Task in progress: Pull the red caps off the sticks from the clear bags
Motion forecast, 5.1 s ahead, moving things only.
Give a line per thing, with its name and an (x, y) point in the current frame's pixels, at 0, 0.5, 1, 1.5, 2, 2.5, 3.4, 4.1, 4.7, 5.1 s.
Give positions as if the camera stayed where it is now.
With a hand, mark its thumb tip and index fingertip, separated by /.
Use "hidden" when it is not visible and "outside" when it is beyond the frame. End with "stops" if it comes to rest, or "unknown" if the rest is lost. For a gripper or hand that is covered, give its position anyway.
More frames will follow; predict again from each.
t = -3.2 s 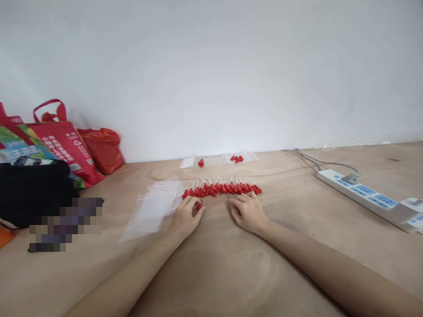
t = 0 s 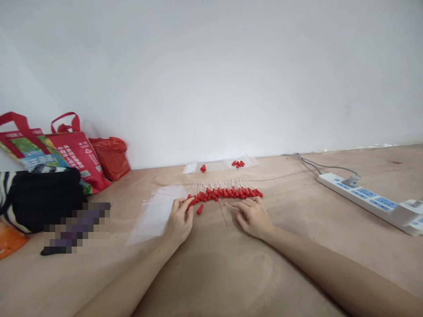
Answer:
clear stick: (230, 206) (222, 205) (223, 211) (223, 211) (223, 211) (223, 211) (223, 211) hidden hidden hidden
red cap: hidden hidden hidden (204, 193) (210, 214) (212, 219) (192, 207) (188, 208) (190, 211) hidden
clear stick: hidden hidden hidden (208, 185) (223, 208) (224, 217) (230, 206) (226, 210) (226, 210) hidden
red cap: hidden hidden hidden hidden hidden hidden hidden hidden (186, 199) (203, 200)
clear stick: hidden hidden hidden hidden hidden hidden hidden hidden (188, 191) (216, 192)
left hand: (193, 207)/(196, 199) (198, 207)/(196, 208) (200, 203)/(199, 200) (207, 188)/(210, 189) (210, 216)/(207, 215) (214, 220)/(217, 211) (192, 210)/(195, 202) (191, 206)/(188, 203) (187, 196)/(183, 203) (199, 203)/(196, 205)
right hand: (238, 212)/(231, 209) (224, 212)/(225, 212) (225, 210)/(225, 206) (232, 204)/(231, 205) (227, 219)/(228, 192) (226, 218)/(223, 215) (236, 209)/(232, 208) (224, 217)/(227, 209) (230, 209)/(231, 211) (233, 208)/(232, 194)

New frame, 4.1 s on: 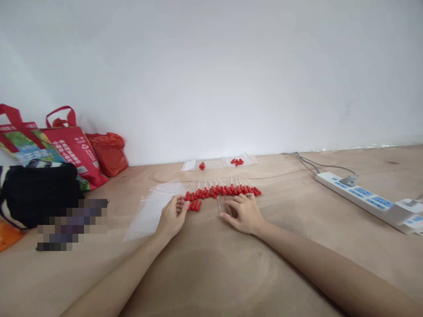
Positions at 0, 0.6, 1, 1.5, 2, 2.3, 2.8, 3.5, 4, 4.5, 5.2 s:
red cap: hidden (184, 196) (201, 197) (214, 213) (215, 217) (215, 216) (194, 205) (188, 204) hidden hidden hidden
clear stick: hidden (187, 188) (214, 190) (225, 213) (224, 216) (224, 216) (236, 201) (226, 205) hidden hidden hidden
red cap: hidden hidden hidden hidden hidden hidden hidden hidden hidden (201, 184) (212, 204)
clear stick: hidden hidden hidden hidden hidden hidden hidden hidden hidden (207, 180) (224, 201)
left hand: (189, 203)/(186, 200) (185, 194)/(182, 200) (197, 200)/(194, 202) (210, 213)/(209, 212) (213, 216)/(216, 217) (208, 215)/(215, 217) (188, 210)/(193, 208) (194, 204)/(190, 199) (207, 195)/(204, 191) (205, 185)/(207, 183) (205, 210)/(211, 207)
right hand: (222, 214)/(225, 207) (228, 206)/(229, 209) (231, 206)/(230, 192) (226, 215)/(223, 212) (226, 217)/(226, 217) (227, 217)/(226, 217) (243, 204)/(240, 203) (230, 202)/(228, 202) (228, 202)/(225, 199) (236, 192)/(233, 195) (225, 209)/(223, 194)

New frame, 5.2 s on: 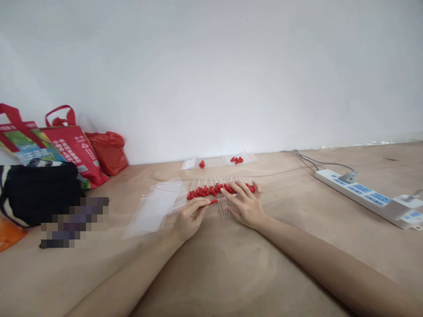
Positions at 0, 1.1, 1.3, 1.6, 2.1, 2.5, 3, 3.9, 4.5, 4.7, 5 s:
red cap: (212, 202) (214, 213) (213, 212) (213, 212) (190, 197) (187, 200) hidden hidden hidden hidden hidden
clear stick: (223, 198) (223, 213) (223, 212) (223, 211) (226, 196) (228, 206) hidden hidden hidden hidden hidden
red cap: hidden hidden hidden hidden hidden hidden (188, 193) (213, 211) (215, 211) (216, 214) (216, 215)
clear stick: hidden hidden hidden hidden hidden hidden (192, 185) (226, 211) (223, 211) (224, 214) (224, 215)
left hand: (205, 207)/(210, 205) (212, 211)/(214, 214) (211, 212)/(214, 215) (210, 211)/(214, 215) (188, 199)/(192, 195) (186, 202)/(184, 196) (193, 192)/(188, 194) (212, 212)/(211, 212) (216, 213)/(219, 210) (215, 214)/(216, 216) (214, 216)/(215, 220)
right hand: (225, 206)/(223, 192) (224, 212)/(226, 211) (225, 212)/(226, 211) (226, 212)/(226, 211) (232, 202)/(227, 195) (234, 202)/(231, 202) (223, 208)/(226, 203) (225, 211)/(221, 198) (225, 213)/(223, 210) (226, 215)/(227, 214) (228, 215)/(227, 215)

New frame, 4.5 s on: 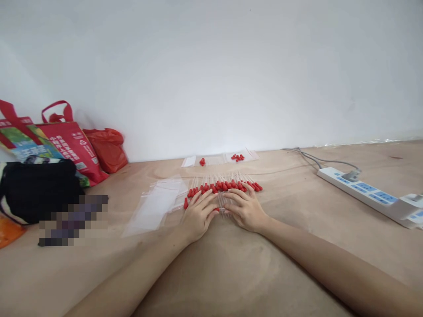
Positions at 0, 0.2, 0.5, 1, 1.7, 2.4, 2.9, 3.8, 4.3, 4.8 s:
red cap: (215, 210) (217, 213) (216, 213) (209, 210) (180, 199) hidden hidden hidden hidden hidden
clear stick: (224, 210) (225, 213) (225, 213) (234, 208) (230, 204) hidden hidden hidden hidden hidden
red cap: hidden hidden hidden hidden hidden (187, 195) (198, 190) (218, 211) (216, 214) (184, 193)
clear stick: hidden hidden hidden hidden hidden (191, 186) (210, 185) (224, 211) (225, 214) (233, 197)
left hand: (217, 211)/(220, 208) (215, 213)/(217, 215) (215, 214)/(216, 218) (204, 209)/(209, 213) (183, 197)/(179, 193) (192, 190)/(187, 196) (200, 192)/(197, 194) (220, 212)/(222, 206) (213, 212)/(215, 214) (185, 195)/(187, 188)
right hand: (226, 211)/(224, 208) (227, 213)/(228, 212) (229, 214)/(228, 213) (234, 207)/(232, 207) (236, 199)/(233, 201) (232, 197)/(232, 200) (232, 199)/(235, 182) (226, 211)/(223, 209) (231, 211)/(230, 211) (239, 199)/(232, 192)

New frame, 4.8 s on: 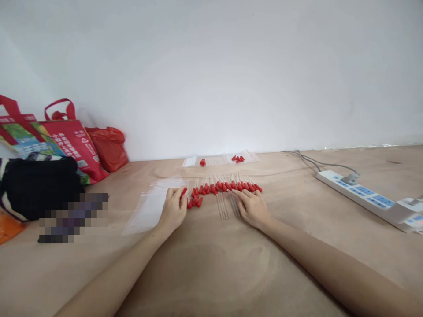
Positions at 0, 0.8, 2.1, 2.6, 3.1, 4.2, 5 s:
red cap: hidden hidden (215, 208) (218, 213) (204, 207) hidden hidden
clear stick: hidden hidden (225, 207) (226, 213) (242, 205) hidden hidden
red cap: hidden hidden hidden hidden hidden (196, 191) (211, 201)
clear stick: hidden hidden hidden hidden hidden (199, 182) (224, 198)
left hand: (185, 195)/(187, 187) (190, 187)/(186, 190) (217, 209)/(219, 203) (216, 213)/(217, 215) (205, 209)/(210, 211) (192, 188)/(188, 192) (209, 201)/(207, 202)
right hand: (239, 199)/(232, 193) (227, 204)/(230, 199) (228, 208)/(224, 206) (230, 213)/(230, 212) (239, 205)/(238, 206) (235, 200)/(235, 203) (235, 205)/(235, 187)

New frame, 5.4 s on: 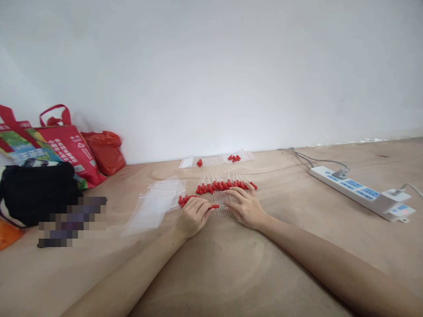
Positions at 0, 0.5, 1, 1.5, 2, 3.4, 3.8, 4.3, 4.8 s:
red cap: (215, 207) (215, 213) (195, 200) (179, 196) hidden hidden hidden hidden hidden
clear stick: (225, 206) (223, 212) (234, 198) (233, 204) hidden hidden hidden hidden hidden
left hand: (213, 209)/(212, 207) (214, 212)/(216, 213) (190, 203)/(194, 199) (183, 196)/(179, 194) (187, 189)/(185, 191) (214, 208)/(213, 209) (216, 210)/(219, 207) (213, 210)/(216, 213) (205, 208)/(209, 212)
right hand: (226, 208)/(223, 205) (225, 212)/(224, 211) (238, 198)/(233, 195) (238, 199)/(236, 199) (234, 200)/(233, 203) (227, 209)/(224, 205) (227, 210)/(226, 210) (228, 213)/(228, 213) (234, 208)/(234, 210)

